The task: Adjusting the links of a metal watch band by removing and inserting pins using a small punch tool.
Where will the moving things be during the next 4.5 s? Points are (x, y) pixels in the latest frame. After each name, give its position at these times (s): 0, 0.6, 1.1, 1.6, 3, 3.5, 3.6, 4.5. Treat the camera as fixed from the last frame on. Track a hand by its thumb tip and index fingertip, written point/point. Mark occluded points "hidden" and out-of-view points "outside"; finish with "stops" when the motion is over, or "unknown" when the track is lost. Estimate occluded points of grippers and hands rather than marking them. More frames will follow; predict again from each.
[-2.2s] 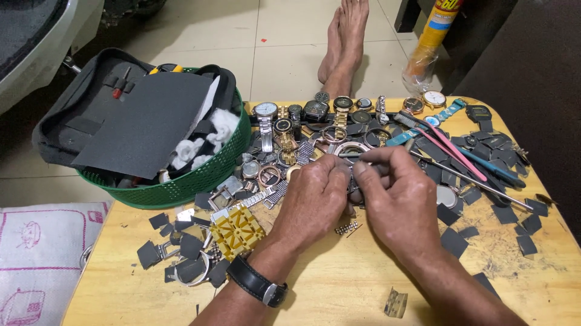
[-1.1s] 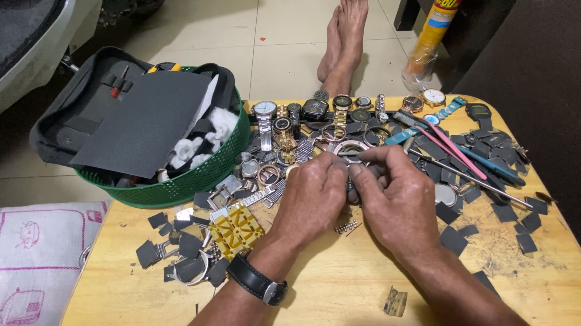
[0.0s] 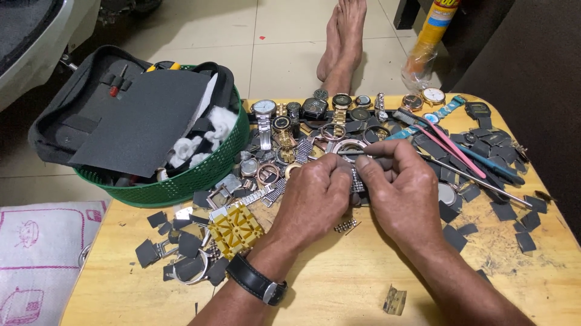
silver metal link watch band: (357, 179) (350, 175) (350, 175) (352, 173) (347, 165) (349, 172) stops
left hand: (337, 173)/(351, 178) (337, 168)/(352, 175) (336, 169)/(353, 177) (339, 171)/(355, 177) (337, 160)/(347, 162) (340, 162)/(351, 169) stops
right hand: (364, 163)/(366, 152) (364, 164)/(365, 153) (364, 163)/(364, 152) (363, 164)/(364, 152) (353, 170)/(356, 158) (365, 166)/(366, 156) (366, 163)/(367, 154) (366, 160)/(370, 150)

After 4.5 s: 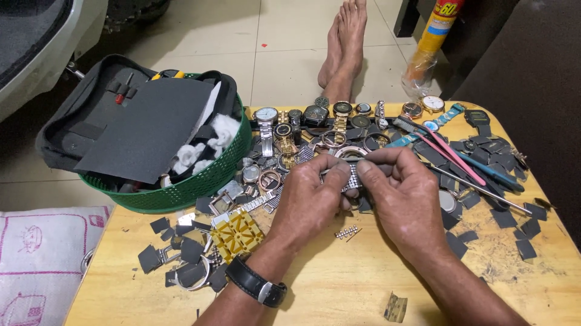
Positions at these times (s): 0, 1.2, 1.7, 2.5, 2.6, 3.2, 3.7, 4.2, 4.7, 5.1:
silver metal link watch band: (351, 177) (355, 190) (352, 184) (351, 185) (349, 180) (352, 186) (350, 181) (347, 177) (351, 181) (358, 176)
thin dark gray tool: (357, 160) (356, 161) (356, 160) (356, 162) (356, 162) (356, 162) (356, 162) (356, 161) (358, 161) (370, 162)
right hand: (367, 166)/(371, 157) (368, 166)/(372, 157) (368, 168)/(372, 159) (364, 173)/(364, 162) (356, 177)/(357, 167) (368, 171)/(368, 163) (369, 172)/(366, 165) (359, 177)/(358, 166) (365, 172)/(364, 160) (373, 165)/(374, 153)

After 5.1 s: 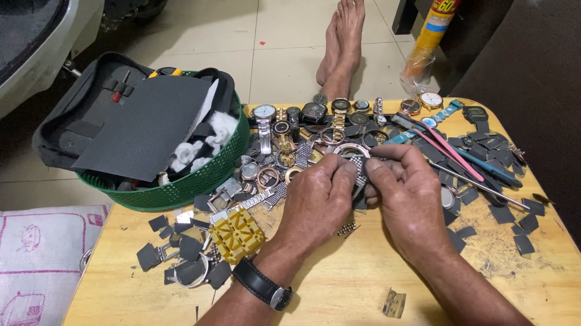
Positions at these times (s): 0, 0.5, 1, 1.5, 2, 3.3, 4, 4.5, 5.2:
silver metal link watch band: (358, 175) (351, 176) (350, 174) (346, 176) (351, 179) (350, 181) (359, 188) (357, 186) (350, 178)
thin dark gray tool: (370, 160) (357, 158) (359, 160) (358, 162) (356, 162) (355, 162) stops
left hand: (346, 168)/(355, 182) (337, 168)/(352, 178) (336, 165)/(350, 173) (334, 167)/(348, 174) (337, 170)/(352, 179) (335, 170)/(350, 179) (343, 181)/(353, 191) (340, 178)/(354, 188) (333, 174)/(348, 179)
right hand: (373, 164)/(374, 152) (369, 168)/(367, 157) (366, 171)/(362, 162) stops

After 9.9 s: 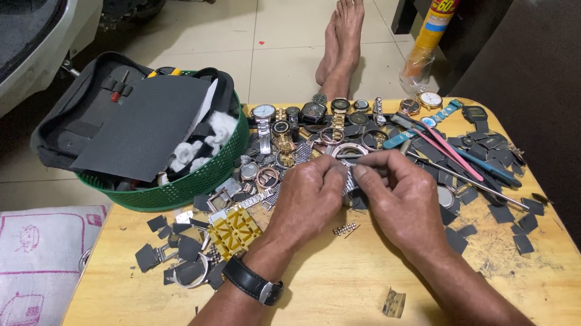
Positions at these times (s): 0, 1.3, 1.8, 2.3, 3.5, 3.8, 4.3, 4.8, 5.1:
silver metal link watch band: (350, 180) (353, 187) (354, 185) (351, 179) (344, 171) (339, 170) (338, 176) (336, 177) (343, 180)
left hand: (334, 178)/(350, 184) (333, 184)/(345, 185) (333, 184)/(349, 184) (336, 182)/(351, 178) (344, 183)/(357, 176) (348, 175)/(352, 176) (344, 172)/(356, 181) (339, 175)/(351, 179) (338, 176)/(350, 179)
right hand: (366, 172)/(360, 163) (363, 175)/(358, 168) (367, 172)/(361, 164) (363, 173)/(359, 164) (369, 161)/(368, 158) (369, 160)/(367, 156) (364, 168)/(359, 163) stops

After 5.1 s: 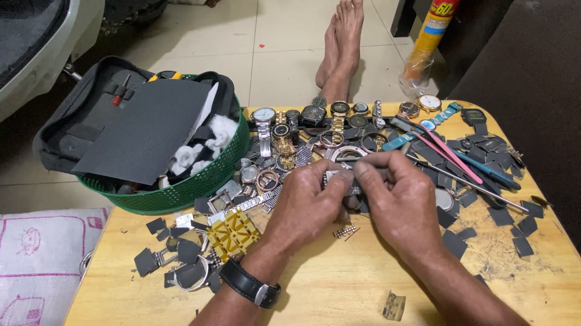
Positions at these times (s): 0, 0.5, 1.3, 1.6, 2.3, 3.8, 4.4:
left hand: (339, 178)/(351, 181) (340, 174)/(349, 179) (340, 170)/(350, 178) (337, 171)/(350, 176) (352, 172)/(350, 175) (343, 174)/(353, 184) (339, 168)/(351, 183)

